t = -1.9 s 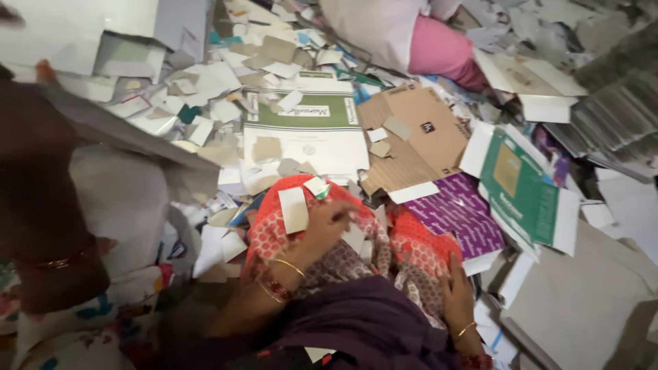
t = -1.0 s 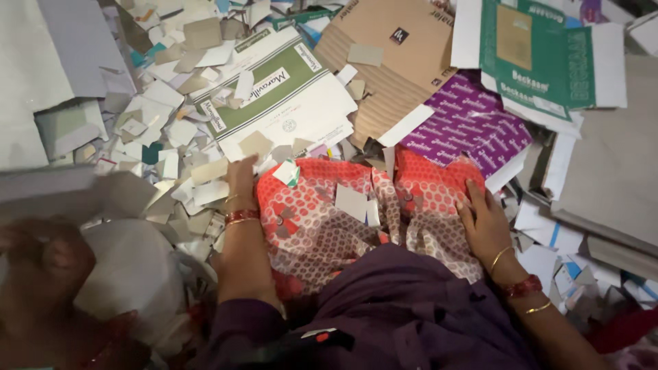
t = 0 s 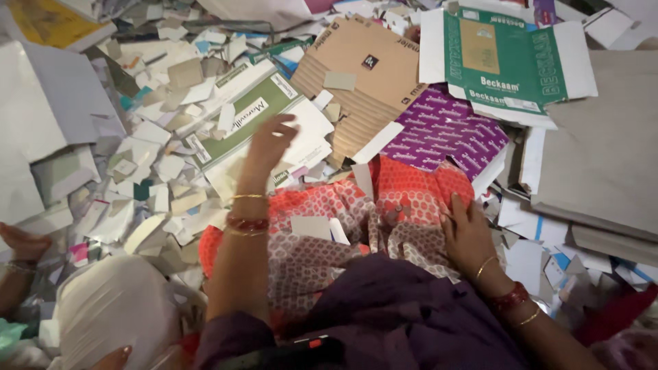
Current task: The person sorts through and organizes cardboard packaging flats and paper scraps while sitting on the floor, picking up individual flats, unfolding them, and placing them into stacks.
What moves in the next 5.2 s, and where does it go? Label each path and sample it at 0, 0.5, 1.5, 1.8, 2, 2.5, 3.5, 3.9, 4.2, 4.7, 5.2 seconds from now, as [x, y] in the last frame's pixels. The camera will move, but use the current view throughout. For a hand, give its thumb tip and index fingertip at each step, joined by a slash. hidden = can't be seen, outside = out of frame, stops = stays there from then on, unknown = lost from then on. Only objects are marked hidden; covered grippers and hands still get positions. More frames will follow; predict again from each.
green and white Maravillosa box flat: [261, 134] [261, 134] [261, 134] [265, 121] [267, 114] [367, 192] [374, 211] [321, 137] [274, 115] [261, 107] [254, 105]
left hand: [295, 133]/[292, 121] [304, 163]/[298, 155] [258, 167]/[239, 191] [249, 157]/[251, 161] [244, 146]/[245, 149] [274, 224]/[268, 206] [301, 227]/[303, 211] [261, 206]/[250, 171] [227, 199]/[215, 174] [217, 198]/[207, 177] [214, 199]/[207, 180]
right hand: [443, 218]/[455, 194] [436, 214]/[442, 193] [440, 214]/[443, 195] [441, 212]/[446, 193] [442, 211]/[445, 194] [471, 192]/[444, 189] [454, 213]/[441, 167] [442, 122]/[433, 114] [423, 88]/[414, 96] [406, 70]/[419, 68] [374, 157]/[377, 126]

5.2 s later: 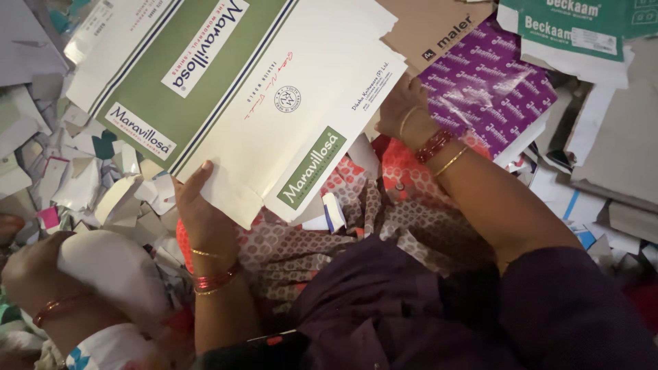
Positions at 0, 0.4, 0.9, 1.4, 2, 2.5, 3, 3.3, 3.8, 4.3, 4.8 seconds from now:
green and white Maravillosa box flat: [242, 68] [235, 82] [249, 101] [249, 104] [246, 97] [244, 94] [242, 92] [223, 77] [236, 63] [237, 57] [239, 64]
brown maler box flat: [427, 26] [427, 26] [427, 26] [427, 26] [427, 26] [427, 26] [372, 24] [412, 19] [550, 101] [425, 195] [413, 193]
purple patterned box flat: [483, 90] [452, 91] [446, 97] [449, 91] [451, 53] [436, 47] [466, 37] stops
left hand: [206, 169]/[199, 150] [200, 169]/[185, 143] [220, 172]/[198, 146] [216, 174]/[195, 147] [212, 173]/[193, 147] [208, 172]/[189, 147] [207, 174]/[189, 148] [193, 175]/[181, 149] [175, 216]/[189, 172] [196, 221]/[186, 192] [176, 206]/[190, 167]
right hand: [379, 124]/[383, 90] [483, 91]/[544, 79] [476, 93]/[504, 68] [499, 81]/[506, 77] [507, 37]/[498, 33] [449, 54]/[460, 43] [394, 50]/[399, 43] [437, 45]/[453, 6] [612, 86]/[605, 51] [464, 151]/[460, 132] [463, 134]/[462, 119]

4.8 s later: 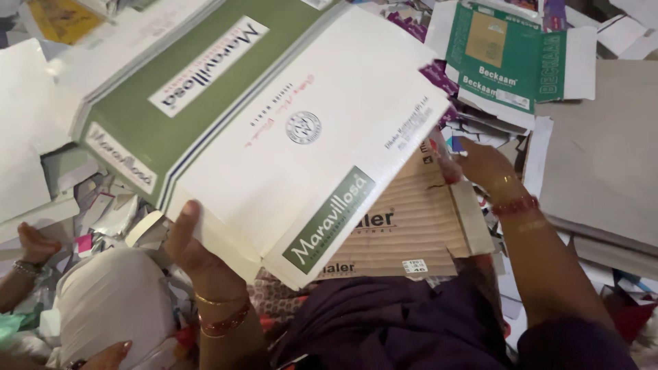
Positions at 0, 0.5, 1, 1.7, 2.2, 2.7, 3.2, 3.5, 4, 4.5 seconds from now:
green and white Maravillosa box flat: [252, 97] [217, 89] [223, 100] [226, 104] [225, 104] [333, 69] [365, 173] [380, 169] [402, 153] [414, 144]
brown maler box flat: [403, 221] [381, 206] [381, 205] [409, 172] [366, 218] [340, 248] [261, 261] stops
left hand: [189, 208]/[203, 178] [172, 211]/[186, 176] [176, 218]/[185, 181] [179, 215]/[188, 184] [174, 209]/[185, 178] [258, 151]/[256, 127] [320, 204]/[315, 181] [320, 208]/[321, 184] [327, 210]/[324, 186] [291, 214]/[279, 170]
right hand: [447, 167]/[447, 154] [449, 207]/[449, 190] [436, 185]/[439, 176] [464, 160]/[459, 141] [406, 293]/[384, 278] [438, 219]/[437, 196] [484, 208]/[480, 201] [480, 198]/[480, 187] [505, 211]/[505, 183] [536, 223]/[548, 172]

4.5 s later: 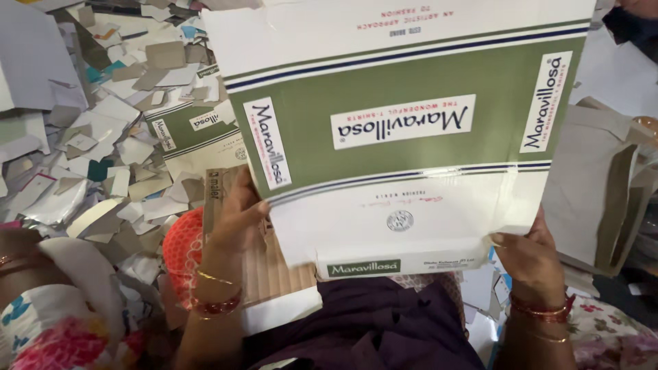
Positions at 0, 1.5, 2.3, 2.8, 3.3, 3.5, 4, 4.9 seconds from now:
green and white Maravillosa box flat: [401, 154] [368, 160] [369, 159] [363, 117] [382, 134] [392, 128] [383, 119] [362, 114]
left hand: [273, 209]/[262, 162] [246, 200]/[238, 184] [237, 205]/[234, 187] [236, 193]/[230, 176] [264, 204]/[256, 185] [269, 206]/[261, 185] [259, 205]/[252, 187] [247, 207]/[239, 194]
right hand: [496, 238]/[508, 194] [487, 244]/[484, 241] [504, 237]/[498, 242] [461, 252]/[434, 224] [473, 245]/[444, 213] [475, 236]/[452, 214] [478, 247]/[457, 220] [433, 243]/[435, 237]

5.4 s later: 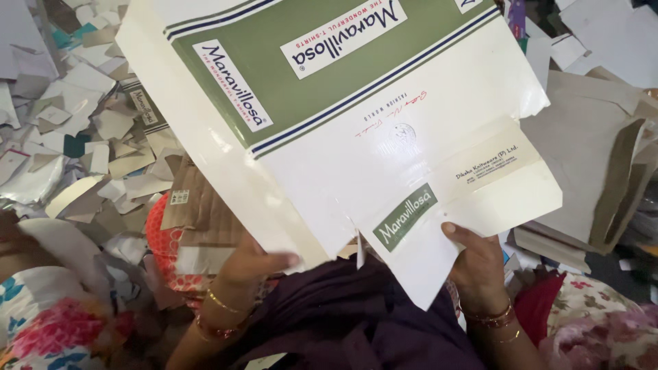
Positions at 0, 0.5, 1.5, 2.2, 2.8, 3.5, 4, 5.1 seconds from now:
green and white Maravillosa box flat: [367, 78] [354, 83] [534, 60] [368, 222] [463, 188] [493, 150] [408, 142] [344, 140]
left hand: [292, 255]/[295, 217] [355, 264]/[362, 228] [249, 193]/[244, 191] [244, 166]/[198, 132] [280, 211]/[260, 208] [287, 217]/[296, 177] [313, 218]/[317, 189] [304, 212]/[306, 192]
right hand: [446, 228]/[446, 199] [435, 237]/[432, 209] [533, 233]/[531, 224] [573, 207]/[579, 203] [570, 200]/[588, 191] [582, 207]/[620, 194] [562, 211]/[607, 195] [407, 238]/[393, 209]

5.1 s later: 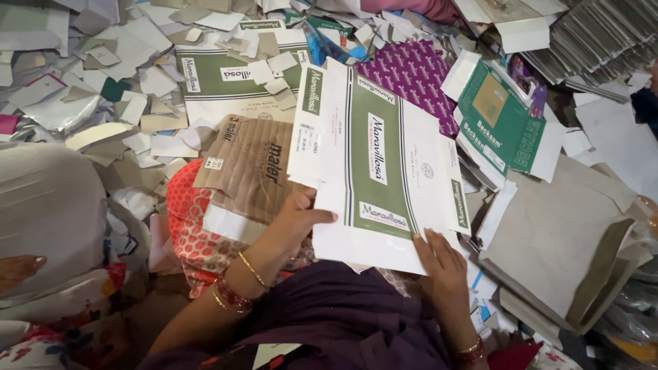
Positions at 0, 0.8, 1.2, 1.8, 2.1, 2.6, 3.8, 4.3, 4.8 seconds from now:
green and white Maravillosa box flat: [391, 159] [404, 180] [419, 190] [418, 193] [424, 196] [441, 220] [384, 171] [379, 162] [389, 160]
left hand: [334, 216]/[339, 197] [304, 190]/[295, 158] [316, 200]/[306, 157] [338, 207]/[336, 193] [314, 190]/[308, 159] [328, 216]/[343, 210] [286, 163]/[288, 158] [290, 181]/[278, 169] [296, 195]/[292, 174]
right hand: [422, 269]/[417, 238] [478, 270]/[463, 255] [501, 288]/[478, 266] [499, 292]/[480, 266] [509, 299]/[490, 275] [564, 314]/[569, 290] [431, 264]/[427, 243] [423, 266]/[419, 245] [421, 265]/[418, 246]

